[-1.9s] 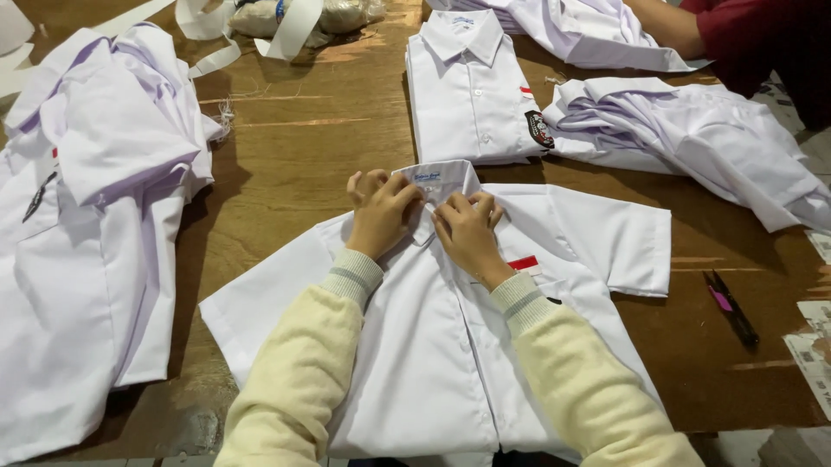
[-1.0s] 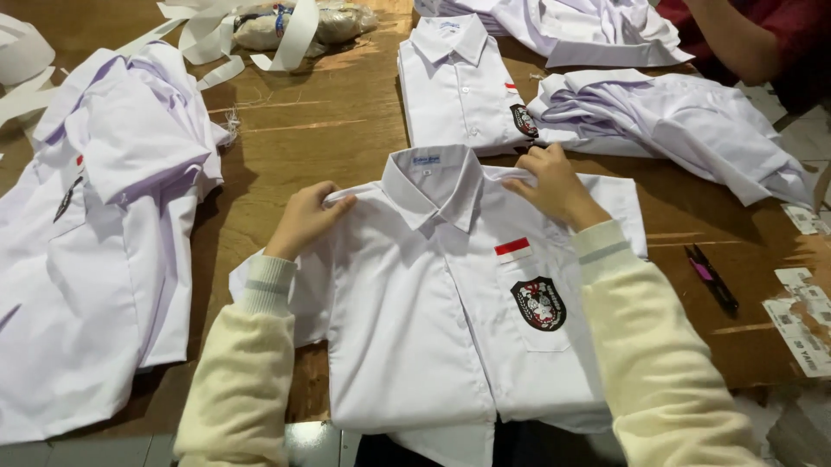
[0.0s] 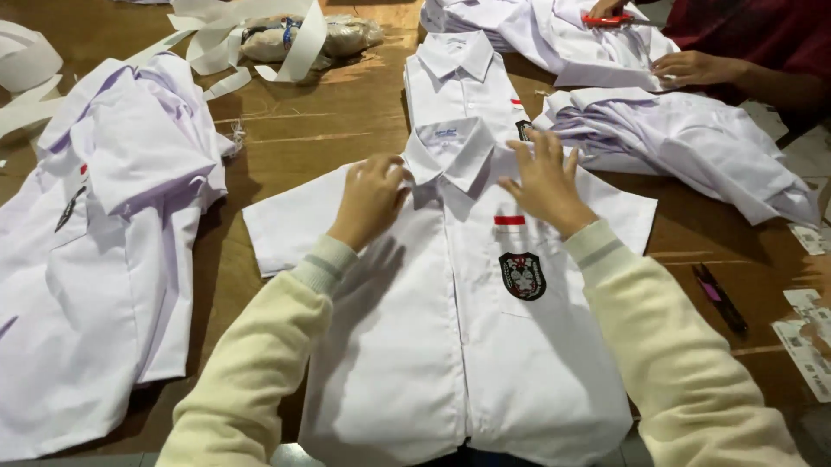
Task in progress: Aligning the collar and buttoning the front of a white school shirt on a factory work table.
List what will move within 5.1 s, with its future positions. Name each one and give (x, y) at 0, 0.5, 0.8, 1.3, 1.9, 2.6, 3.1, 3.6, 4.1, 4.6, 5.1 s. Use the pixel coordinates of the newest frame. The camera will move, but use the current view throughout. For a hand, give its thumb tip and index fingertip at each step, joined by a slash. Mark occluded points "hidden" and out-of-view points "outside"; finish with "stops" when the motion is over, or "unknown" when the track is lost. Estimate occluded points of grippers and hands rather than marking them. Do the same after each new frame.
left hand: (406, 192)/(406, 179) (439, 228)/(447, 207) (439, 203)/(443, 189) (403, 145)/(405, 135) (423, 144)/(403, 121) (466, 146)/(458, 152) (465, 146)/(456, 154) (463, 147)/(455, 154) (402, 154)/(404, 140) (398, 162)/(396, 153) (408, 153)/(399, 151)
right hand: (501, 183)/(511, 147) (442, 311)/(450, 262) (442, 313)/(447, 264) (493, 135)/(501, 123) (472, 137)/(486, 126) (509, 142)/(510, 141) (532, 140)/(539, 150) (539, 141)/(543, 145) (495, 142)/(499, 139) (492, 145)/(498, 138) (486, 135)/(485, 140)

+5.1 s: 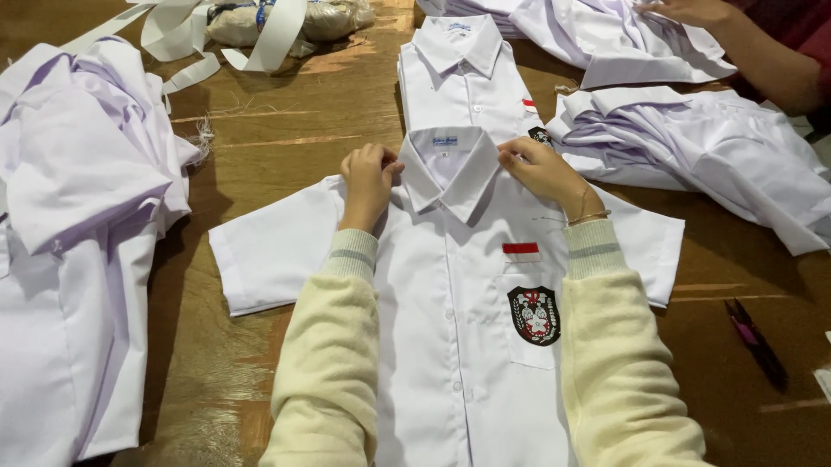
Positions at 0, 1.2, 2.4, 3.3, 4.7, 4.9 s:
left hand: (402, 164)/(392, 161) (441, 270)/(439, 235) (451, 257)/(446, 255) (453, 258)/(453, 256) (462, 255)/(452, 252) (453, 254)/(446, 250)
right hand: (495, 152)/(493, 154) (448, 248)/(464, 251) (467, 254)/(462, 250) (466, 256)/(464, 251) (456, 265)/(461, 245) (460, 263)/(466, 244)

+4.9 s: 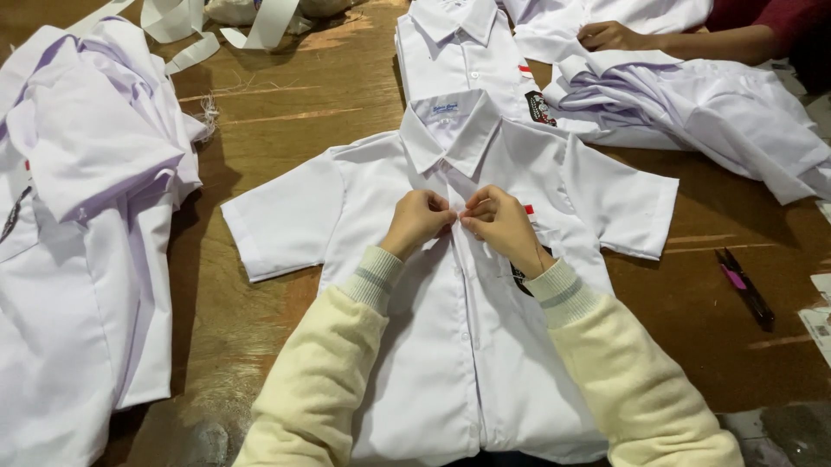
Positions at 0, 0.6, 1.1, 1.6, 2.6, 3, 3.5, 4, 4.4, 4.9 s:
left hand: (454, 217)/(448, 215) (450, 218)/(439, 202) (454, 222)/(451, 213) (462, 229)/(452, 215) (453, 226)/(447, 215) (456, 221)/(446, 214) (457, 224)/(437, 207) (452, 220)/(437, 202) (449, 218)/(435, 199) (440, 201)/(436, 197)
right hand: (461, 224)/(467, 206) (461, 219)/(472, 199) (461, 218)/(468, 204) (462, 222)/(466, 212) (459, 225)/(458, 215) (457, 217)/(455, 211) (457, 222)/(456, 213) (458, 221)/(455, 209) (456, 224)/(454, 215) (462, 264)/(469, 245)

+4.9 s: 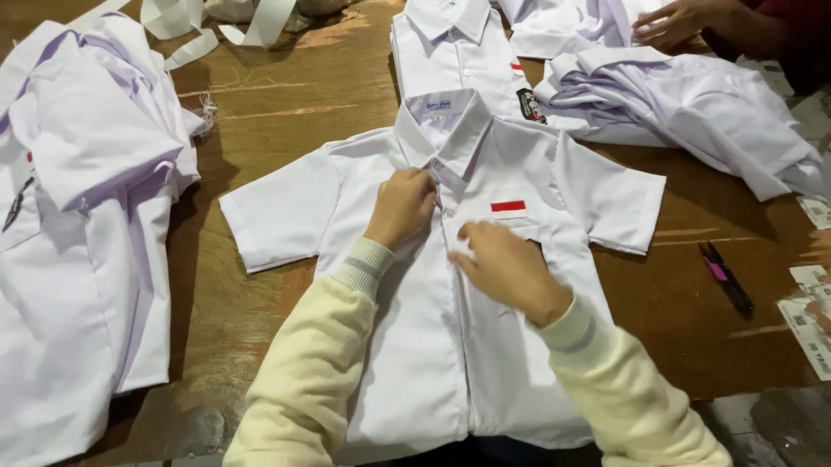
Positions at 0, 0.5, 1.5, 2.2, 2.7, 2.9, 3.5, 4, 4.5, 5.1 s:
white short-sleeved school shirt: (452, 283) (447, 287) (445, 293) (451, 280) (453, 282) (456, 249) (432, 241) stops
left hand: (433, 195)/(429, 191) (433, 203)/(434, 178) (433, 201)/(434, 176) (331, 159)/(323, 149) (305, 98)/(284, 107) (283, 30)/(265, 46) (421, 216)/(415, 210) (436, 220)/(429, 217) (434, 221)/(434, 216) (439, 220)/(437, 218)
right hand: (454, 255)/(461, 237) (428, 368)/(441, 310) outside/(433, 409) (545, 154)/(567, 121) (588, 94)/(611, 97) (588, 23)/(608, 36) (429, 226)/(444, 220) (447, 217)/(447, 211) (442, 217)/(443, 209) (443, 218)/(440, 209)

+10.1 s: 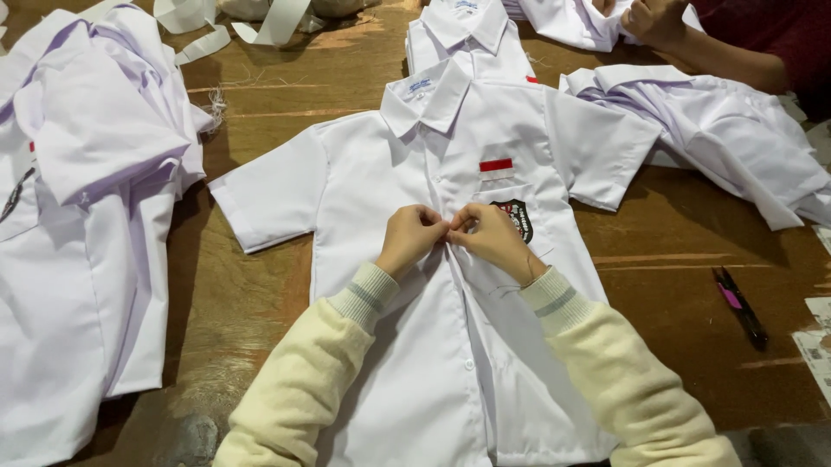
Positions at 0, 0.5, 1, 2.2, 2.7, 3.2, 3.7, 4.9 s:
left hand: (450, 227)/(442, 228) (438, 232)/(429, 212) (459, 245)/(448, 223) (449, 236)/(442, 220) (447, 236)/(450, 224) (453, 233)/(454, 223) (447, 235)/(441, 218) (451, 237)/(428, 210)
right hand: (449, 238)/(453, 228) (452, 237)/(452, 227) (455, 234)/(452, 228) (452, 229)/(453, 228) (454, 230)/(455, 228) (453, 231)/(455, 227) (454, 230)/(455, 227) (456, 221)/(454, 224)

